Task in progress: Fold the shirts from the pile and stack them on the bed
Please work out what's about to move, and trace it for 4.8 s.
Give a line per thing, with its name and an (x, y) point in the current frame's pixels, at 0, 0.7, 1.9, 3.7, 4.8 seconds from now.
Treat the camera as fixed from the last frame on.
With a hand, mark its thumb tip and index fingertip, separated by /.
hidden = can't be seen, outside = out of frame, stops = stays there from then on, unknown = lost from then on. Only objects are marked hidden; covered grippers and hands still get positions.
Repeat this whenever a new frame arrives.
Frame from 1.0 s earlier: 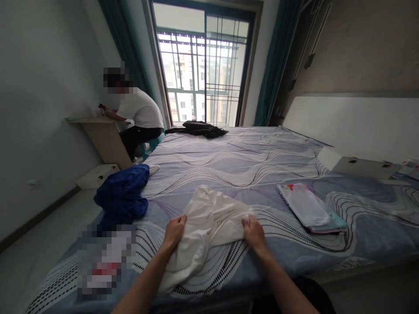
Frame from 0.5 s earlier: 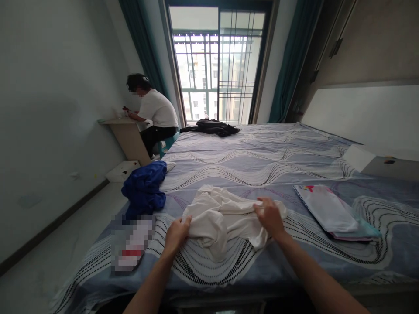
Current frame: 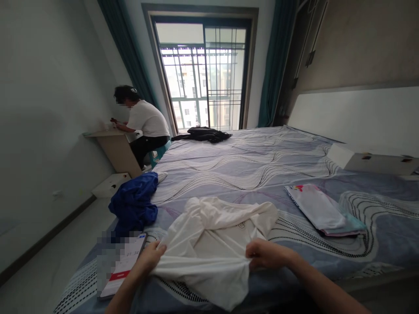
white T-shirt: (213, 244) (226, 238) (219, 199) (226, 207) (229, 225)
left hand: (169, 244)/(167, 244) (209, 206)/(206, 204) (201, 167)/(199, 169) (179, 221)/(178, 222) (219, 236)/(220, 223)
right hand: (249, 269)/(250, 268) (269, 219)/(270, 218) (244, 166)/(246, 163) (274, 229)/(275, 235) (242, 237)/(243, 221)

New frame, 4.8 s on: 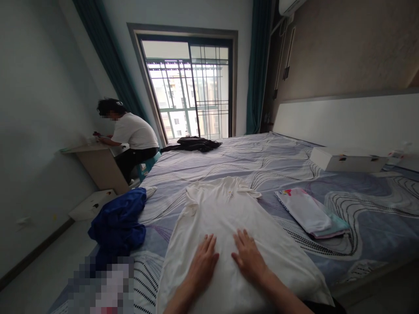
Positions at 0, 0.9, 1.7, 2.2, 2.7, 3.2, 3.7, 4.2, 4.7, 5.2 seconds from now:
white T-shirt: (224, 240) hidden (210, 220) (216, 218) (217, 216) (213, 216) (212, 216) (212, 214) (218, 213) (219, 218)

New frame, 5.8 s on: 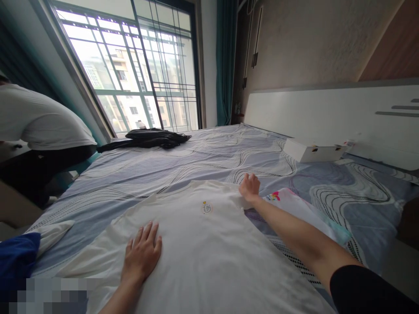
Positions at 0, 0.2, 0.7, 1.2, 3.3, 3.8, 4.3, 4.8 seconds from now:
white T-shirt: (193, 253) (188, 259) (182, 267) (180, 276) hidden outside (195, 281) (197, 285)
left hand: (157, 237)/(156, 225) (157, 237)/(154, 226) (90, 243)/(79, 253) (85, 263)/(64, 281) unknown
right hand: (239, 187)/(242, 178) (212, 214)/(213, 202) stops

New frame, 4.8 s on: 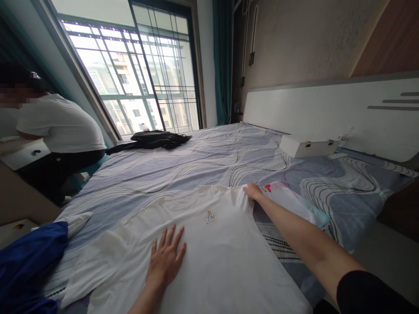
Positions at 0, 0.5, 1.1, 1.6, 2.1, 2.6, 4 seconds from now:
white T-shirt: (196, 260) (198, 258) (189, 263) (190, 274) (181, 281) (181, 274) (186, 260)
right hand: (244, 191)/(248, 189) (234, 193)/(236, 188) (203, 215)/(207, 201) (195, 240)/(199, 222) (195, 243)/(198, 225) (195, 243)/(198, 224) (201, 207)/(208, 196)

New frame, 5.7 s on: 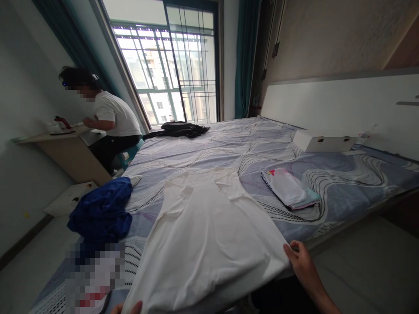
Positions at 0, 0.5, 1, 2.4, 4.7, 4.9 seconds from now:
white T-shirt: (206, 234) (209, 239) (205, 223) (201, 200) (210, 230) (211, 226)
right hand: (283, 248)/(285, 245) (304, 283)/(295, 259) (280, 231)/(275, 223) (235, 164)/(236, 164) (251, 248)/(241, 230) (209, 229)/(207, 213)

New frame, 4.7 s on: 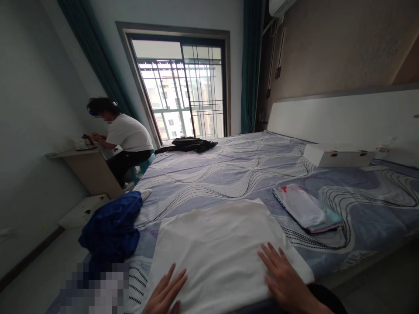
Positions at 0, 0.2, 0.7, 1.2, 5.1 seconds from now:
white T-shirt: (221, 253) (221, 248) (217, 240) (217, 236) hidden
left hand: (187, 292)/(196, 267) (212, 247)/(213, 231) (184, 223)/(182, 213) (184, 223)/(182, 213) unknown
right hand: (268, 279)/(256, 254) (219, 251)/(218, 233) (244, 205)/(244, 197) (214, 240)/(211, 224) unknown

